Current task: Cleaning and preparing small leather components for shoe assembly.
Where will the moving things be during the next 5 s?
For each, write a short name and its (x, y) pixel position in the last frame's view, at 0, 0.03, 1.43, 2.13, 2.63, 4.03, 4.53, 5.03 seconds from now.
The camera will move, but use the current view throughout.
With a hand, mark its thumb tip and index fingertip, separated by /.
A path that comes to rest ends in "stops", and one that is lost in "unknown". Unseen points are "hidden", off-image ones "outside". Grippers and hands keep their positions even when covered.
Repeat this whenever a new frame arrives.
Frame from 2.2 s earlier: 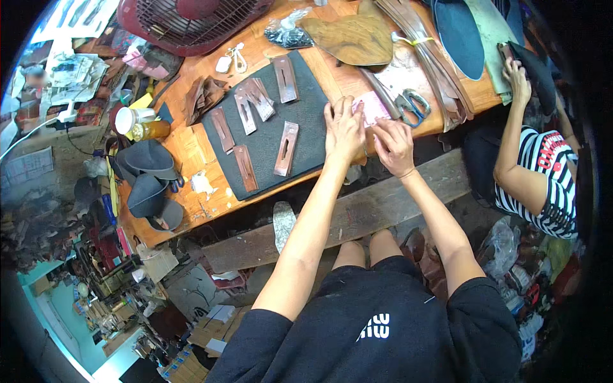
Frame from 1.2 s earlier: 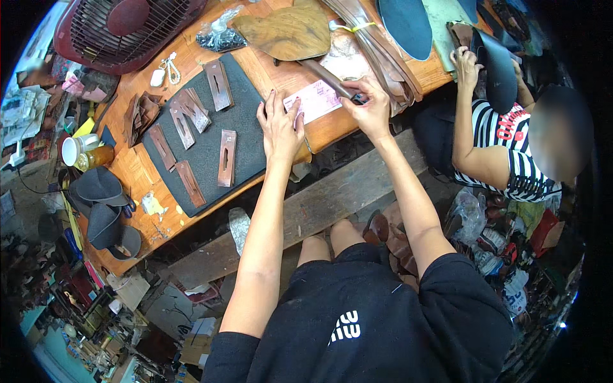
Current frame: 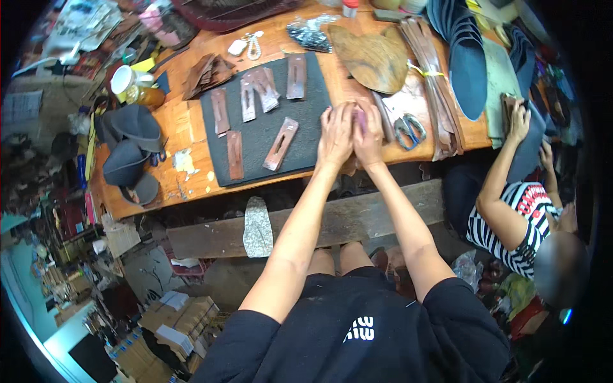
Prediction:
pink paper slip: (360, 120) (362, 121) (348, 123) stops
left hand: (353, 123)/(350, 104) (355, 122)/(353, 104) (264, 109)/(256, 100) (213, 116)/(208, 115) (231, 159)/(230, 157) (244, 159)/(231, 158) (246, 160)/(232, 158) (253, 159)/(240, 156)

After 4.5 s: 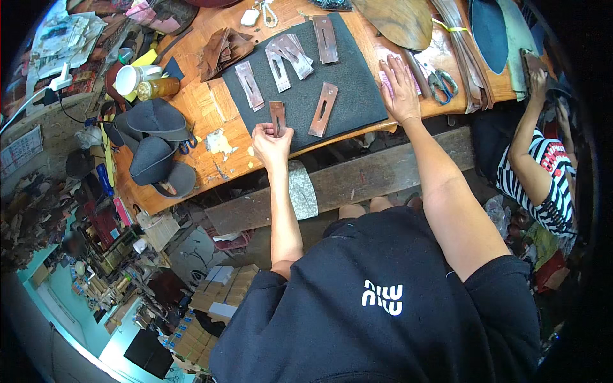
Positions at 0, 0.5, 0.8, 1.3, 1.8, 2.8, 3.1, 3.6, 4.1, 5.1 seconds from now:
slotted brown leather piece: (249, 85) (249, 85) (249, 85) (251, 83) (249, 85) (233, 112) stops
left hand: (285, 128)/(271, 128) (293, 126)/(280, 125) (293, 121)/(277, 121) (255, 90)/(248, 95) (252, 91)/(242, 94) (232, 120)/(219, 118) (255, 119)/(237, 112) (245, 141)/(227, 132) (248, 138)/(229, 127) (240, 139)/(217, 134)

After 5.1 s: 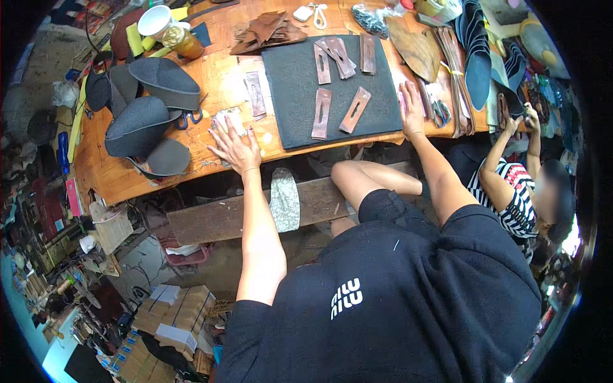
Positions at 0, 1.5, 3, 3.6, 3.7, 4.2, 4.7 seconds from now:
right hand: (400, 100)/(402, 84) (395, 110)/(400, 88) (394, 106)/(400, 85) (397, 111)/(403, 90) (397, 111)/(403, 90) (399, 110)/(409, 88) (421, 89)/(421, 81)

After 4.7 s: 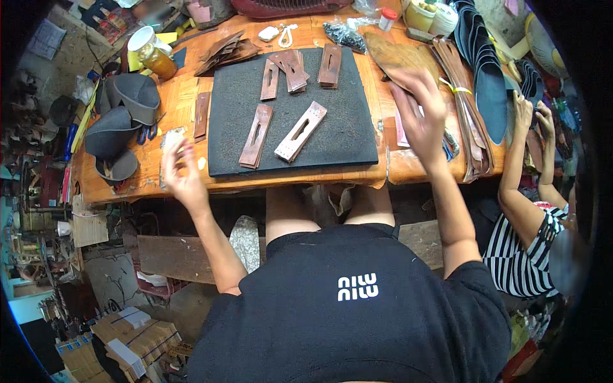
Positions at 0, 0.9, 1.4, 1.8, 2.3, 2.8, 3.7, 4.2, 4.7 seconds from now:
stack of slotted brown leather pieces: (256, 136) (255, 131) (248, 134) (248, 132) (247, 131) (246, 131) (242, 136) (237, 134) (237, 134)
thin stack of slotted brown leather pieces: hidden hidden hidden hidden hidden hidden (236, 122) (227, 127) (223, 124)
left hand: (190, 146)/(185, 138) (262, 146)/(250, 136) (247, 150)/(238, 145) (242, 142)/(239, 143) (240, 141)/(239, 143) (238, 138)/(237, 136) (249, 138)/(256, 121) (227, 129)/(226, 117) (255, 128)/(256, 125)
right hand: (396, 88)/(390, 72) (313, 47)/(317, 39) (316, 48)/(313, 48) (317, 46)/(315, 44) (313, 34)/(318, 30) (348, 39)/(350, 28) (261, 94)/(256, 96) (265, 87)/(260, 84) (258, 116)/(256, 117)

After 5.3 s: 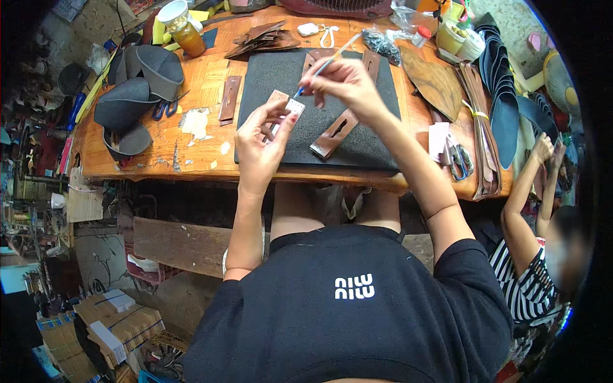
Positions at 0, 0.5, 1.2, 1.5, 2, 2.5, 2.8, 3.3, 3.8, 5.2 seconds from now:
thin silver pen with blue tip: (328, 63) (338, 52) (309, 83) (308, 84) (310, 83) (319, 75) (323, 72) (323, 75) (314, 78) (308, 82)
left hand: (287, 113)/(287, 108) (275, 121)/(276, 118) (295, 119)/(292, 115) (294, 119)/(292, 116) (293, 120)/(292, 116) (278, 117)/(281, 109) (271, 124)/(280, 126) (291, 117)/(282, 116) (282, 116)/(278, 112) (285, 116)/(281, 117)
right hand: (309, 78)/(304, 81) (327, 60)/(320, 61) (297, 98)/(297, 97) (296, 99)/(298, 99) (297, 100)/(298, 99) (300, 93)/(301, 95) (303, 85)/(302, 86) (303, 89)/(301, 89) (299, 92)/(299, 97) (298, 98)/(298, 97)

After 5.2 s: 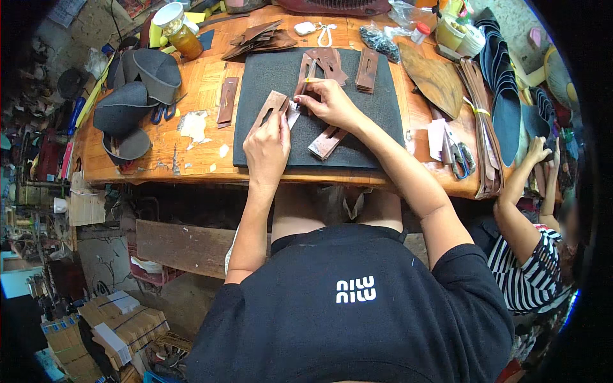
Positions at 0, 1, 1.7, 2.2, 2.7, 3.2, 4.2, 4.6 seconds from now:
stack of slotted brown leather pieces: (290, 119) hidden (278, 128) (278, 128) (278, 128) (281, 122) (264, 120) (265, 119)
thin silver pen with blue tip: (306, 82) (423, 110) (442, 149) (431, 155) (429, 155) (431, 157) (436, 164) (433, 169)
left hand: (284, 117)/(280, 118) (292, 109)/(294, 113) (399, 95)/(403, 89) (354, 89)/(356, 78) (266, 126)/(254, 119) (278, 131)/(266, 127) (261, 117)/(251, 112) (264, 119)/(250, 117)
right hand: (296, 99)/(297, 98) (403, 107)/(396, 99) (429, 130)/(429, 123) (419, 139)/(421, 131) (418, 142)/(419, 135) (420, 143)/(420, 135) (426, 146)/(425, 138) (425, 149)/(424, 141)

